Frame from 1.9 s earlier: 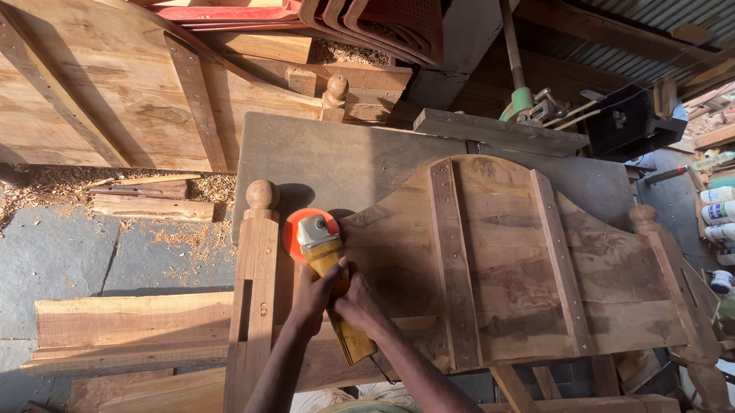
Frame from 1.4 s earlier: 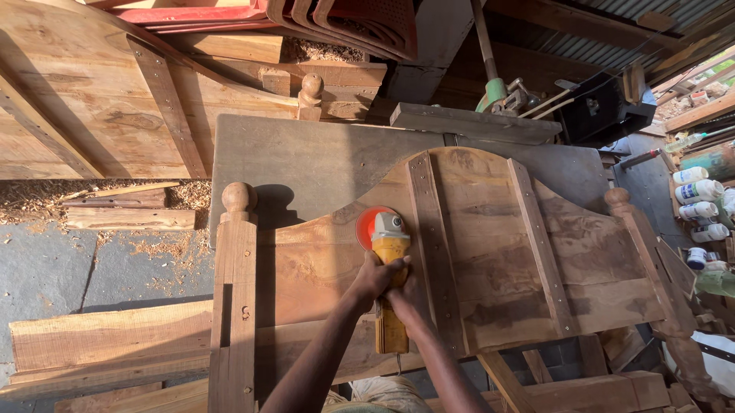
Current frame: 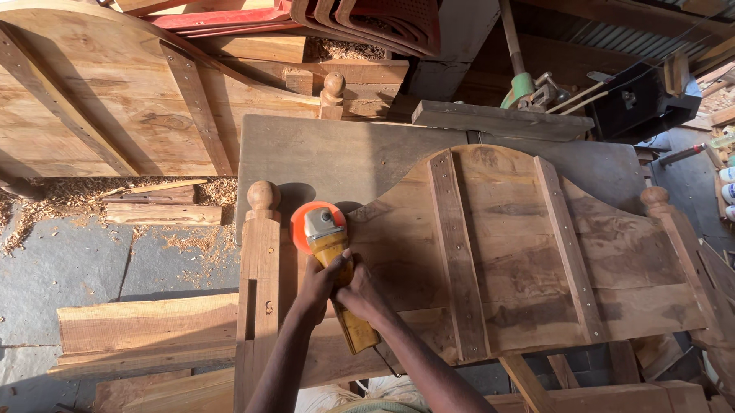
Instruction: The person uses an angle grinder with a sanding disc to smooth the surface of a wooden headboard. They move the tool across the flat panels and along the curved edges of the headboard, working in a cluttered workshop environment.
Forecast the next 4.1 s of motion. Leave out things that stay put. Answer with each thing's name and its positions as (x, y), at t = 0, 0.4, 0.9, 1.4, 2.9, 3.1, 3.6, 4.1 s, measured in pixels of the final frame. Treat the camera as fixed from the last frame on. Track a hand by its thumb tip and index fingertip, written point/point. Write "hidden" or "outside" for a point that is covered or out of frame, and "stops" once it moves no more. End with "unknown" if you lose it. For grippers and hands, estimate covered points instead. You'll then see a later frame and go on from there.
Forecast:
yellow angle grinder with orange sanding disc: (333, 262) (391, 251) (319, 269) (405, 267) (396, 206) (391, 192) (395, 211) (397, 219)
left hand: (346, 251)/(345, 254) (406, 250)/(403, 252) (334, 261)/(337, 263) (420, 267)/(405, 265) (409, 200)/(401, 201) (404, 182)/(396, 183) (411, 204)/(404, 203) (413, 212)/(405, 209)
right hand: (332, 286)/(343, 260) (377, 273)/(394, 256) (324, 296)/(332, 269) (392, 294)/(408, 277) (393, 235)/(402, 214) (391, 215)/(396, 197) (393, 235)/(403, 215) (395, 245)/(403, 226)

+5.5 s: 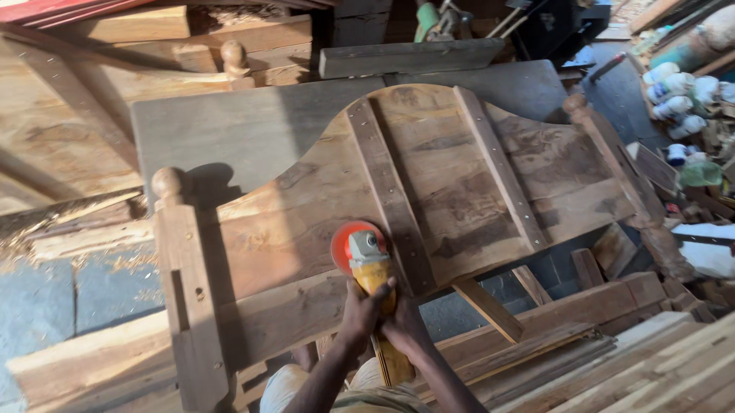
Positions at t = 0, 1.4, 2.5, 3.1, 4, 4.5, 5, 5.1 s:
yellow angle grinder with orange sanding disc: (374, 287) (248, 325) (264, 349) (262, 355) (239, 265) (252, 382) (217, 259) (220, 240)
left hand: (390, 281)/(382, 280) (239, 316)/(235, 324) (262, 341)/(252, 344) (253, 350)/(251, 347) (233, 253)/(236, 255) (244, 366)/(243, 369) (208, 246)/(221, 244) (212, 225)/(225, 225)
right hand: (378, 313)/(380, 289) (276, 334)/(251, 310) (290, 357)/(253, 330) (289, 367)/(255, 332) (261, 273)/(244, 250) (291, 376)/(251, 355) (252, 264)/(228, 244) (244, 250)/(229, 231)

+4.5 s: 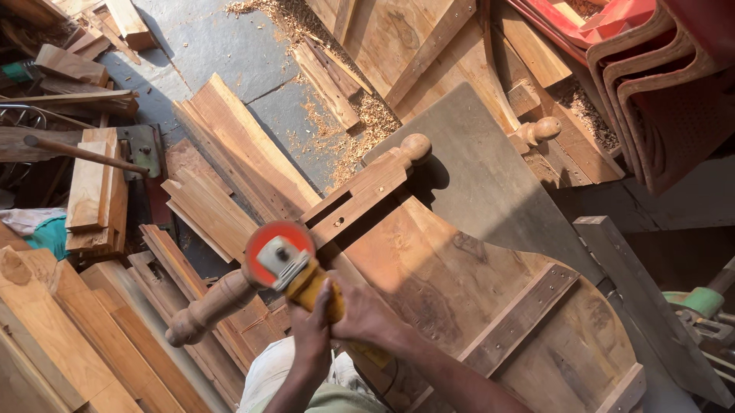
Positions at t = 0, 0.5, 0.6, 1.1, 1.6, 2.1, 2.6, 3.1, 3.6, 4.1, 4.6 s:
yellow angle grinder with orange sanding disc: (311, 293) (398, 208) (416, 202) (310, 294) (401, 214) (374, 247) (394, 204) (409, 208) (326, 290) (345, 264) (329, 289)
left hand: (327, 284)/(315, 276) (413, 200)/(414, 206) (432, 194)/(431, 201) (322, 286)/(313, 281) (421, 206)/(411, 205) (393, 237)/(388, 238) (408, 191)/(408, 197) (429, 199)/(423, 202) (341, 282)/(327, 270) (357, 259)/(342, 259) (338, 283)/(323, 276)
right hand: (329, 327)/(329, 277) (404, 238)/(409, 207) (414, 226)/(422, 202) (327, 329)/(325, 282) (411, 246)/(414, 214) (392, 281)/(387, 245) (402, 230)/(405, 197) (420, 240)/(424, 209) (335, 324)/(340, 282) (347, 297)/(355, 267) (338, 321)/(339, 276)

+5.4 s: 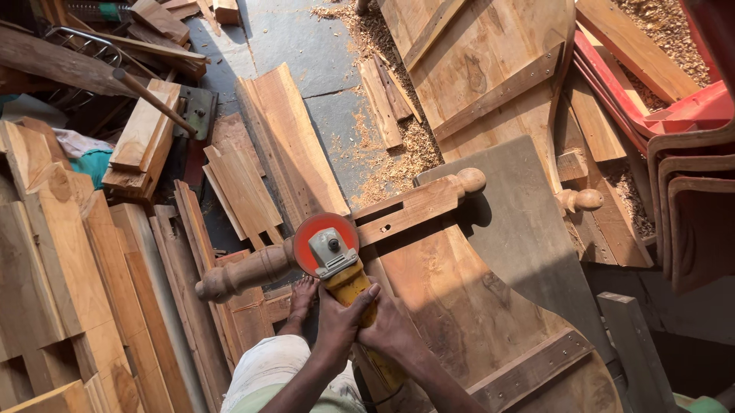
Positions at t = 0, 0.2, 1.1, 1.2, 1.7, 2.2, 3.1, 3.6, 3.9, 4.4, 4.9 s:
yellow angle grinder with orange sanding disc: (350, 291) (391, 273) (361, 287) (346, 290) (475, 243) (386, 272) (459, 237) (351, 284) (443, 239) outside outside
left hand: (375, 287)/(351, 271) (413, 273)/(395, 261) (387, 282)/(364, 271) (372, 286)/(349, 278) (504, 243)/(496, 243) (410, 271)/(387, 264) (485, 241)/(476, 245) (375, 281)/(363, 274) (473, 239)/(466, 238) outside/(570, 404) outside
right hand: (350, 324)/(362, 287) (388, 307)/(404, 273) (368, 323)/(378, 287) (360, 326)/(366, 291) (471, 273)/(482, 253) (392, 307)/(399, 280) (454, 263)/(453, 256) (356, 319)/(365, 282) (442, 265)/(449, 250) outside outside

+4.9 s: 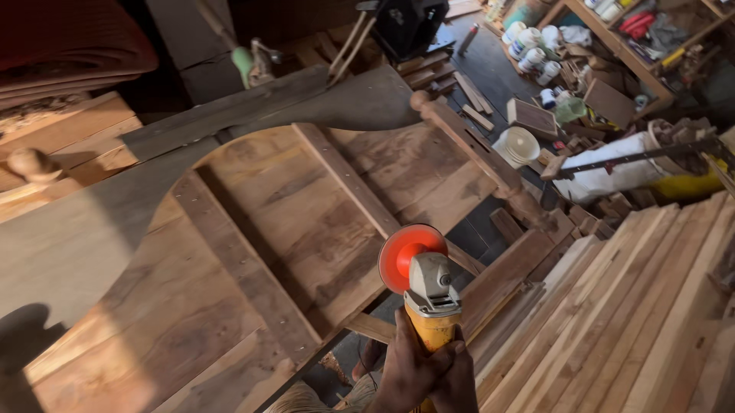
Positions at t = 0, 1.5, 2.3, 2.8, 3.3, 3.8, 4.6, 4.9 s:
yellow angle grinder with orange sanding disc: (434, 326) (523, 172) (534, 135) (533, 152) (524, 155) (542, 145) (542, 150) (518, 168)
left hand: (457, 348)/(422, 309) (536, 169)/(521, 169) (553, 128)/(541, 132) (551, 145)/(524, 150) (546, 145)/(531, 151) (564, 136)/(548, 145) (562, 142)/(539, 148) (540, 158)/(521, 164)
right hand: (419, 350)/(430, 320) (534, 192)/(531, 176) (543, 158)/(538, 145) (548, 171)/(536, 149) (542, 174)/(527, 159) (548, 170)/(543, 150) (551, 172)/(545, 150) (537, 189)/(521, 175)

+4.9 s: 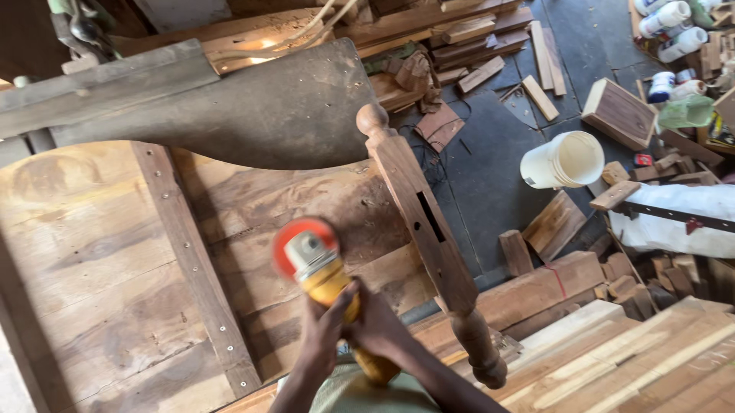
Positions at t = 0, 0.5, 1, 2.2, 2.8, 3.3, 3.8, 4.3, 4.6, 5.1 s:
yellow angle grinder with orange sanding disc: (330, 289) (379, 257) (357, 271) (377, 250) (385, 275) (372, 321) (372, 381) (536, 411) (591, 380) (554, 326)
left hand: (351, 289)/(343, 279) (396, 260)/(380, 248) (375, 273)/(359, 263) (396, 251)/(372, 249) (401, 279)/(383, 272) (392, 323)/(375, 304) (394, 383)/(365, 358) outside/(511, 378) (631, 408)/(559, 360) (589, 318)/(541, 322)
right hand: (339, 329)/(344, 291) (375, 294)/(391, 258) (360, 307)/(370, 266) (378, 280)/(385, 257) (383, 308)/(393, 283) (370, 357)/(381, 319) outside/(376, 358) outside/(523, 370) (581, 400)/(570, 334) (585, 340)/(537, 304)

